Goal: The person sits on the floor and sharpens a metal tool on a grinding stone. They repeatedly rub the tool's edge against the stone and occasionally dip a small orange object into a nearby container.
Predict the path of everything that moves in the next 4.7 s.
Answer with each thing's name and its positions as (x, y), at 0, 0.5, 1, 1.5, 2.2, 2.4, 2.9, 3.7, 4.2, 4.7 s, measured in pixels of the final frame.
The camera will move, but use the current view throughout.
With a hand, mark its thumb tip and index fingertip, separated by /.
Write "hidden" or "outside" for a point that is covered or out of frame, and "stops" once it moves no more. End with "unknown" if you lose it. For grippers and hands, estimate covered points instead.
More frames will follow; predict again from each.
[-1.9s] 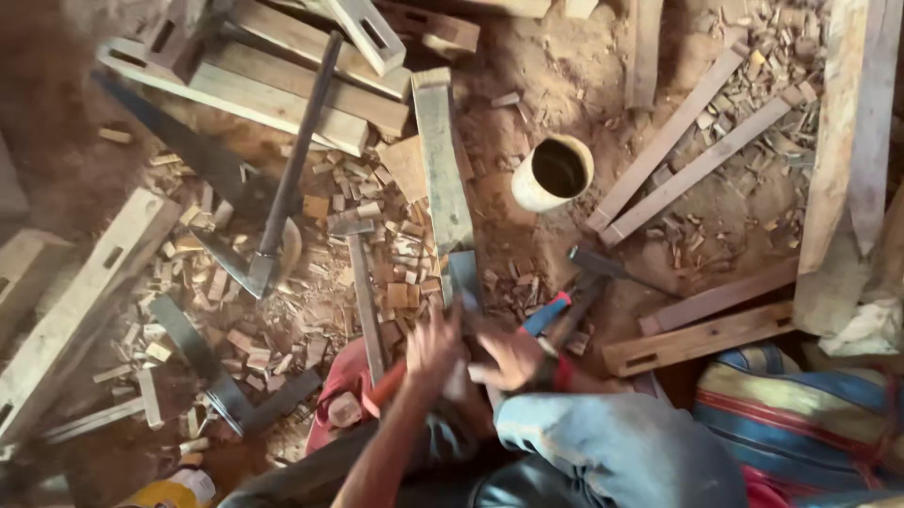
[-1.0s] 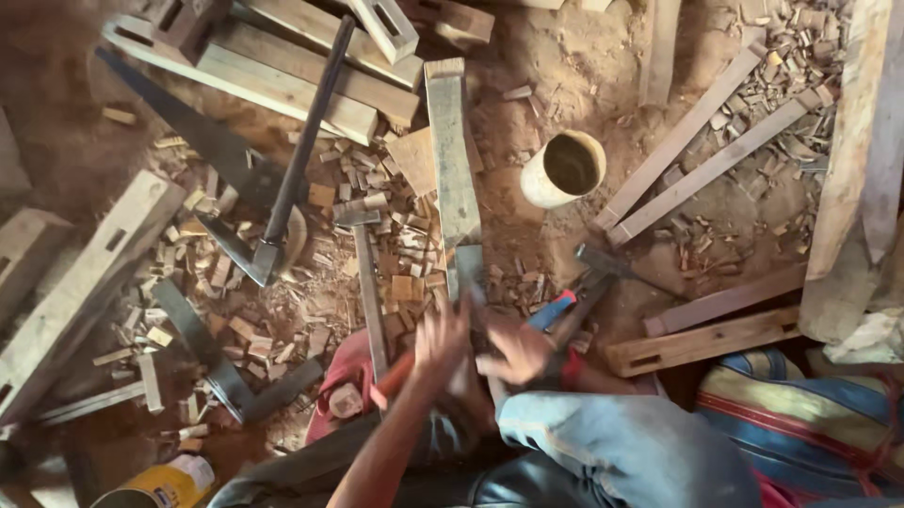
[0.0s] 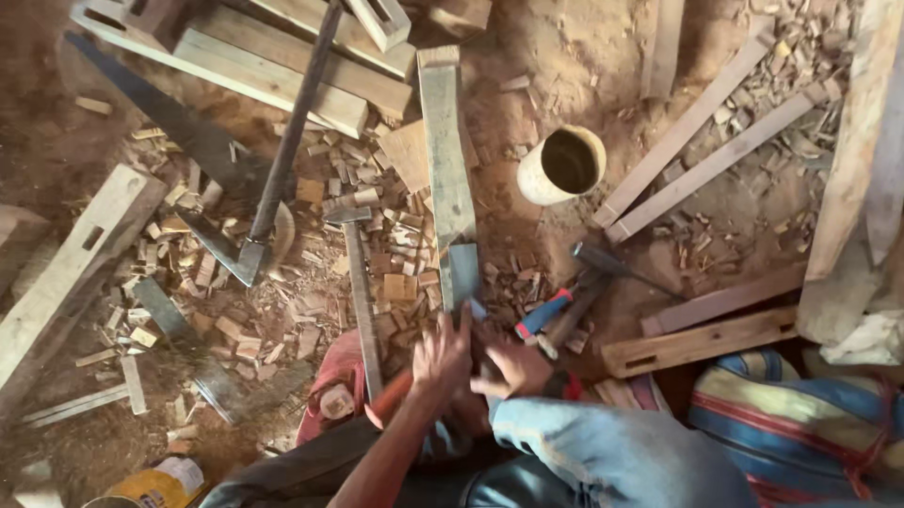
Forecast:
chisel with orange handle: (421, 367) (420, 356) (419, 331) (416, 300) (422, 359) (416, 300) (413, 281) (418, 332) (416, 306) (408, 294)
left hand: (451, 311)/(458, 274) (457, 312)/(458, 279) (454, 301)/(458, 266) (452, 291)/(457, 253) (457, 317)/(467, 278) (448, 283)/(455, 249) (451, 277)/(457, 246) (453, 299)/(463, 261) (452, 291)/(460, 255) (453, 292)/(454, 261)
right hand: (470, 370)/(473, 304) (468, 368)/(465, 310) (467, 336)/(470, 273) (468, 333)/(471, 275) (474, 374)/(470, 308) (466, 338)/(474, 275) (468, 327)/(476, 277) (472, 343)/(473, 289) (470, 343)/(472, 281) (464, 338)/(466, 275)

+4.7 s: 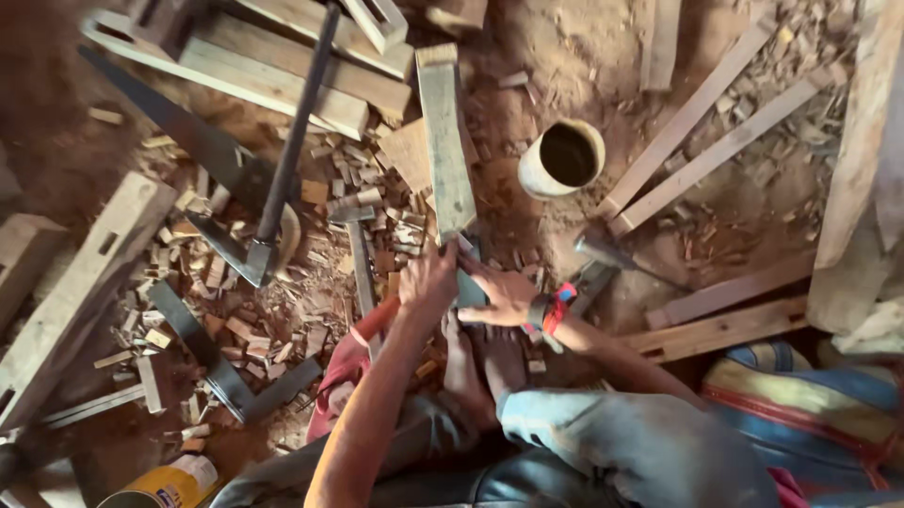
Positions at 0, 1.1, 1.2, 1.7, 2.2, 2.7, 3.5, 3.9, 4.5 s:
chisel with orange handle: (408, 291) (407, 361) (411, 358) (418, 331) (418, 305) (414, 285) (431, 328) (438, 349) (427, 280)
left hand: (454, 288)/(455, 257) (439, 319)/(453, 283) (447, 316)/(456, 280) (451, 291)/(456, 261) (456, 288)/(457, 254) (455, 276)/(457, 245) (464, 291)/(463, 259) (471, 301)/(473, 274) (463, 268)/(459, 236)
right hand: (465, 334)/(466, 270) (466, 366)/(466, 296) (468, 365)/(464, 297) (466, 350)/(460, 280) (475, 323)/(466, 267) (478, 322)/(471, 260) (478, 334)/(476, 264) (479, 341)/(469, 286) (485, 309)/(480, 250)

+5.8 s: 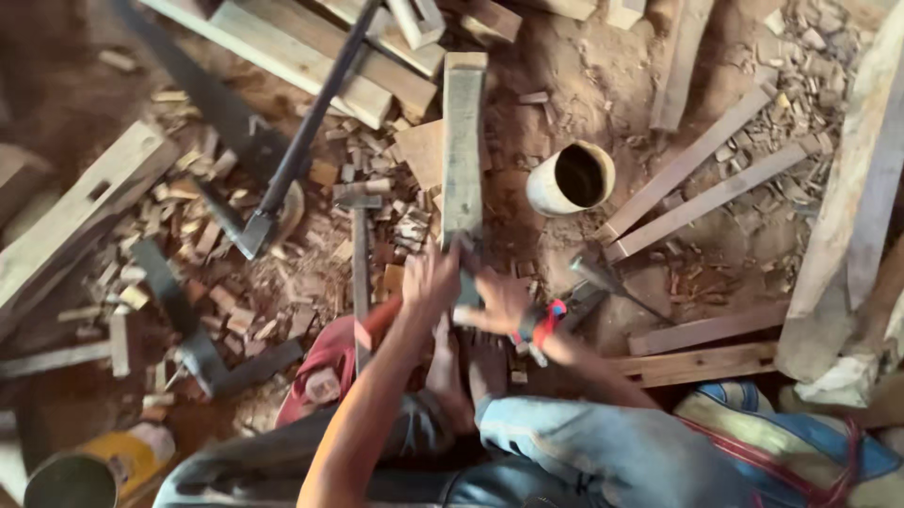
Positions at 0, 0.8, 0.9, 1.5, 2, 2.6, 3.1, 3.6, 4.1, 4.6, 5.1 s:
chisel with orange handle: (410, 294) (414, 341) (409, 288) (413, 314) (413, 350) (416, 323) (418, 294) (418, 291) (410, 308) (407, 330) (409, 355)
left hand: (448, 285)/(454, 252) (455, 307)/(459, 270) (453, 281)/(457, 258) (456, 296)/(461, 264) (454, 313)/(464, 276) (454, 297)/(459, 261) (456, 290)/(458, 255) (452, 285)/(457, 253) (446, 289)/(455, 255) (445, 298)/(455, 270) (443, 320)/(451, 284)
right hand: (462, 326)/(471, 286) (462, 353)/(464, 286) (466, 333)/(470, 272) (463, 343)/(464, 292) (465, 347)/(467, 286) (463, 343)/(469, 284) (470, 337)/(479, 271) (468, 331)/(473, 271) (464, 334)/(466, 276) (462, 343)/(458, 291) (454, 357)/(458, 290)

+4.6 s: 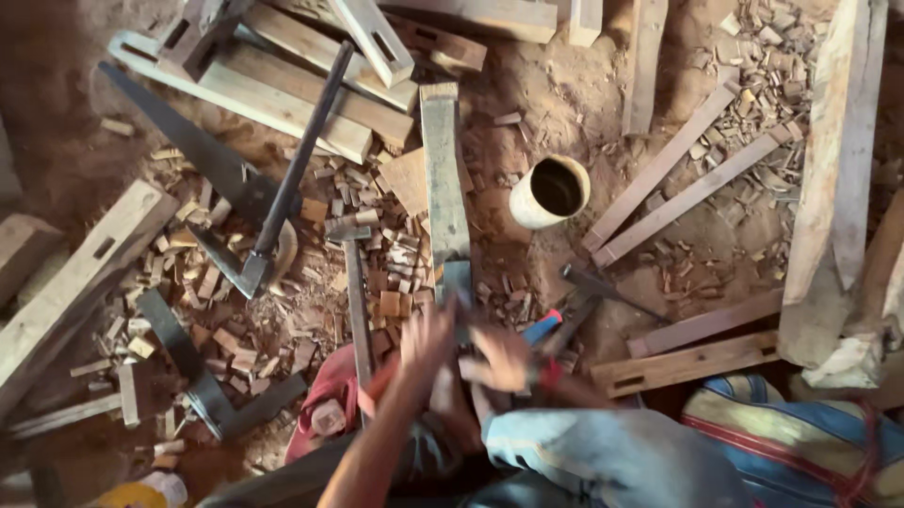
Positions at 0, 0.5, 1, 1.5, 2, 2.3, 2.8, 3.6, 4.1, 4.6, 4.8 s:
chisel with orange handle: (410, 354) (413, 379) (412, 392) (411, 379) (404, 357) (411, 390) (411, 386) (410, 380) (411, 391) (406, 382) (404, 310)
left hand: (445, 320)/(452, 291) (445, 341)/(449, 305) (442, 342)/(443, 301) (440, 342)/(441, 298) (440, 326)/(438, 295) (442, 346)/(446, 308) (443, 339)/(447, 301) (440, 340)/(447, 298) (439, 344)/(448, 303) (441, 339)/(451, 299) (444, 303)/(446, 272)
right hand: (464, 362)/(456, 311) (456, 376)/(454, 310) (452, 383)/(449, 302) (453, 379)/(447, 302) (456, 372)/(452, 301) (455, 391)/(448, 313) (455, 382)/(450, 307) (455, 378)/(451, 305) (455, 378)/(453, 306) (455, 386)/(453, 316) (462, 349)/(465, 293)

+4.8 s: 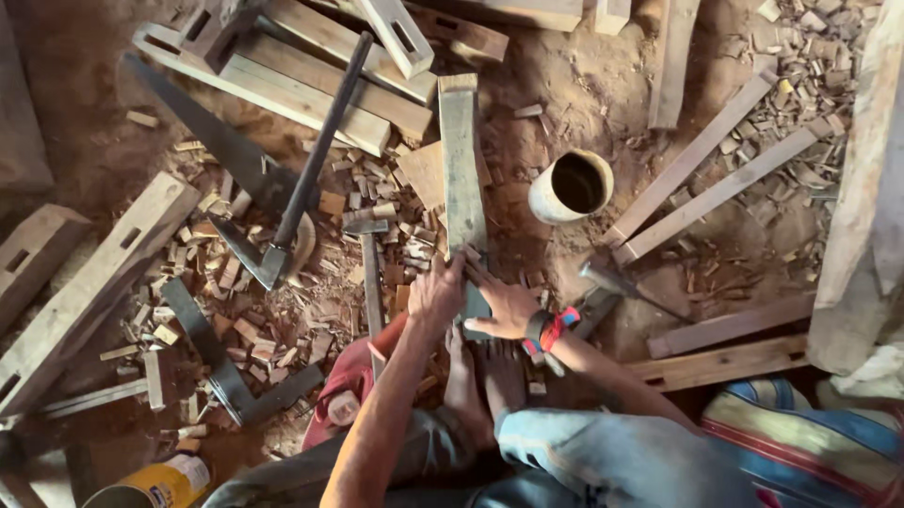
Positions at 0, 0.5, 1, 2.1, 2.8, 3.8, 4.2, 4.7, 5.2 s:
chisel with orange handle: (421, 302) (423, 318) (425, 350) (427, 328) (429, 370) (428, 362) (428, 378) (432, 367) (430, 349)
left hand: (461, 296)/(464, 264) (461, 299)/(465, 265) (463, 330)/(473, 293) (467, 307)/(470, 269) (468, 332)/(478, 292) (465, 328)/(472, 289) stops
right hand: (479, 342)/(482, 287) (475, 345)/(475, 284) (473, 367)/(479, 299) (478, 359)/(481, 294) (479, 376)/(481, 306) (472, 371)/(477, 299) (479, 370)/(481, 300) (479, 374)/(488, 305) (482, 365)/(485, 298)

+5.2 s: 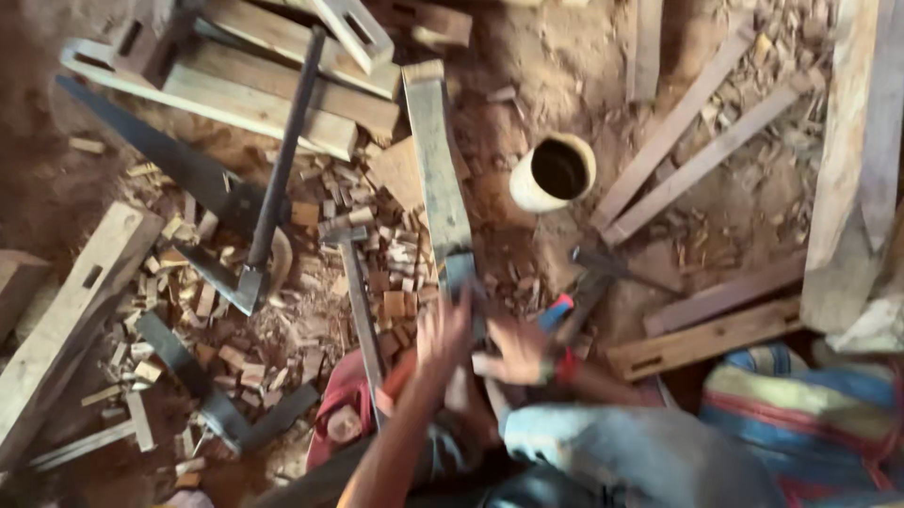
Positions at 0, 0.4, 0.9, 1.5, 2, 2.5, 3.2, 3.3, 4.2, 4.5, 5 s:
chisel with orange handle: (425, 349) (425, 371) (419, 342) (412, 318) (417, 346) (419, 372) (408, 313) (412, 328) (410, 323) (408, 317) (408, 309)
left hand: (462, 317)/(464, 281) (459, 331)/(462, 288) (453, 313)/(453, 276) (448, 299)/(450, 265) (448, 309)/(454, 277) (450, 323)/(451, 289) (445, 306)/(442, 272) (449, 308)/(444, 274) (445, 311)/(444, 273) (446, 302)/(437, 272) (444, 295)/(442, 264)
right hand: (479, 359)/(475, 291) (474, 378)/(468, 315) (468, 363)/(456, 299) (474, 343)/(470, 290) (470, 355)/(459, 297) (463, 370)/(454, 297) (455, 342)/(456, 272) (461, 348)/(459, 276) (459, 349)/(456, 278) (460, 343)/(459, 281) (462, 339)/(456, 274)

